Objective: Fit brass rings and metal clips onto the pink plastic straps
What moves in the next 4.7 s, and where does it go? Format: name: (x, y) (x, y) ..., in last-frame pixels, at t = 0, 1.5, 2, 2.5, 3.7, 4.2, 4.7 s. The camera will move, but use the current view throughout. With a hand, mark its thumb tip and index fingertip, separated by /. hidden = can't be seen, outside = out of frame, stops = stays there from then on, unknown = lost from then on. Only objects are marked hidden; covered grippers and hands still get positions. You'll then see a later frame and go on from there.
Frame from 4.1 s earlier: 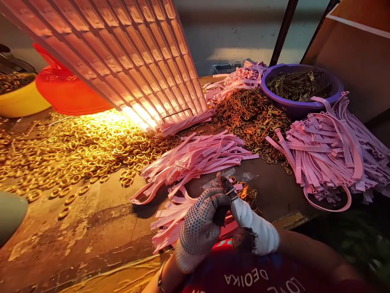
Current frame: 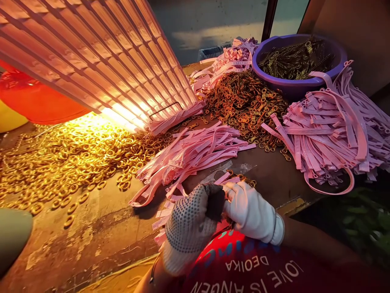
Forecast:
pink plastic strap: hidden (212, 231) (205, 235) (206, 234) (211, 230) (211, 229) (215, 222)
left hand: (219, 195)/(222, 193) (235, 198)/(233, 197) (238, 210)/(238, 204) (224, 192)/(228, 178) (234, 198)/(240, 191) (237, 212)/(236, 204) (221, 184)/(228, 178)

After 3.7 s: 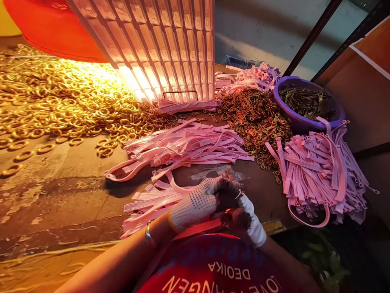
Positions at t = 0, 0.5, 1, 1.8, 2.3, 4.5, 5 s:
pink plastic strap: (195, 230) (199, 228) (205, 222) hidden hidden hidden hidden
pink plastic strap: hidden hidden hidden hidden hidden (214, 143) (229, 151)
left hand: (230, 202)/(237, 198) (236, 216)/(235, 209) (222, 185)/(227, 182) (209, 174)/(205, 161) (214, 178)/(208, 168) (242, 135)/(241, 138) (227, 170)/(218, 185)
right hand: (222, 222)/(219, 187) (212, 245)/(200, 208) (237, 180)/(234, 178) (240, 146)/(237, 146) (216, 185)/(219, 172) (245, 173)/(242, 163) (237, 181)/(231, 181)

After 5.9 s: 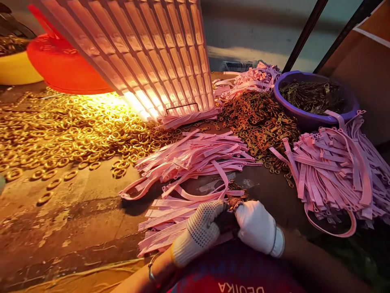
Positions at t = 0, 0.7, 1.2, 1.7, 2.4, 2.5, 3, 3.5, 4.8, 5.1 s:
pink plastic strap: (204, 198) (217, 212) (217, 212) (217, 212) (217, 212) (217, 212) (217, 212) (217, 212) hidden hidden
pink plastic strap: hidden hidden hidden hidden hidden hidden (202, 154) hidden (186, 199) (185, 200)
handful of metal clips: hidden hidden (264, 128) (216, 194) (229, 206) (230, 206) (248, 191) (252, 180) (239, 207) (240, 203)
left hand: (223, 216)/(229, 219) (202, 201)/(206, 198) (200, 194)/(210, 184) (217, 184)/(224, 175) (225, 204)/(226, 189) (227, 203)/(227, 188) (240, 142)/(236, 149) unknown
right hand: (241, 216)/(237, 216) (260, 160)/(257, 159) (261, 135)/(260, 132) (221, 209)/(204, 192) (226, 213)/(230, 215) (226, 214)/(232, 217) (253, 196)/(245, 186) (254, 187)/(246, 173) (246, 208)/(243, 212) (247, 206)/(242, 204)

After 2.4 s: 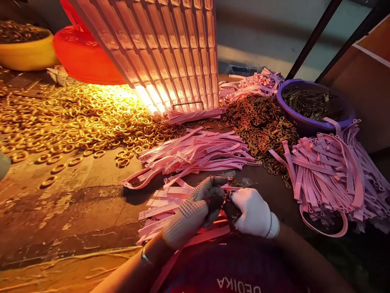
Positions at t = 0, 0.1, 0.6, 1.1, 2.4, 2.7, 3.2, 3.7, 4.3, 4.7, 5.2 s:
pink plastic strap: hidden hidden (206, 149) hidden (189, 189) (187, 191) (182, 195) (182, 189) (188, 189) (188, 188) (185, 187)
handful of metal clips: (229, 200) (230, 200) (247, 188) (252, 177) (238, 201) (240, 197) (234, 199) (238, 199) (236, 196) (232, 195) (232, 189)
left hand: (226, 196)/(227, 183) (228, 195)/(228, 183) (242, 141)/(238, 147) unknown
right hand: (225, 206)/(229, 208) (225, 207)/(231, 211) (252, 193)/(244, 183) (254, 183)/(247, 169) (245, 202)/(242, 206) (246, 200)/(242, 198) (242, 202)/(240, 208) (236, 207)/(229, 201) (240, 200)/(239, 200) (235, 201)/(235, 200) (234, 197)/(227, 187)

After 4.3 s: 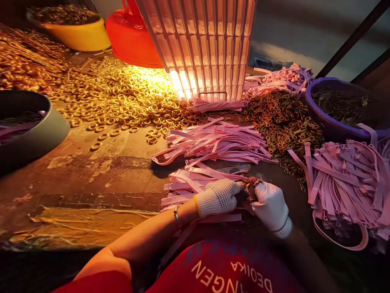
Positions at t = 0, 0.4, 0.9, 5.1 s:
pink plastic strap: (207, 172) (204, 172) (196, 171) (183, 167)
left hand: (237, 201)/(243, 198) (243, 181)/(239, 192) (242, 186)/(237, 194) (189, 137)/(189, 136)
right hand: (255, 191)/(253, 191) (249, 191)/(249, 190) (250, 187)/(244, 177) (269, 117)/(264, 117)

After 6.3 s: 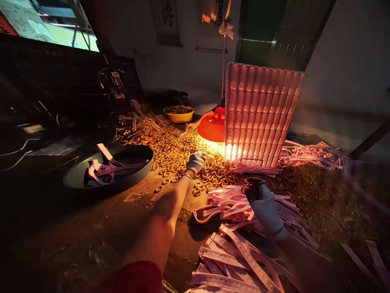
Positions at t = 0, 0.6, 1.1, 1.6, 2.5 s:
handful of brass rings: (251, 213) (257, 198) (270, 219) (294, 257) (308, 254)
handful of brass rings: (199, 155) (202, 162) (252, 225) (268, 260) (277, 266)
left hand: (207, 141)/(212, 144) (204, 150)/(209, 152) (263, 223)/(258, 226) (286, 248)/(275, 260) (292, 252)/(288, 260)

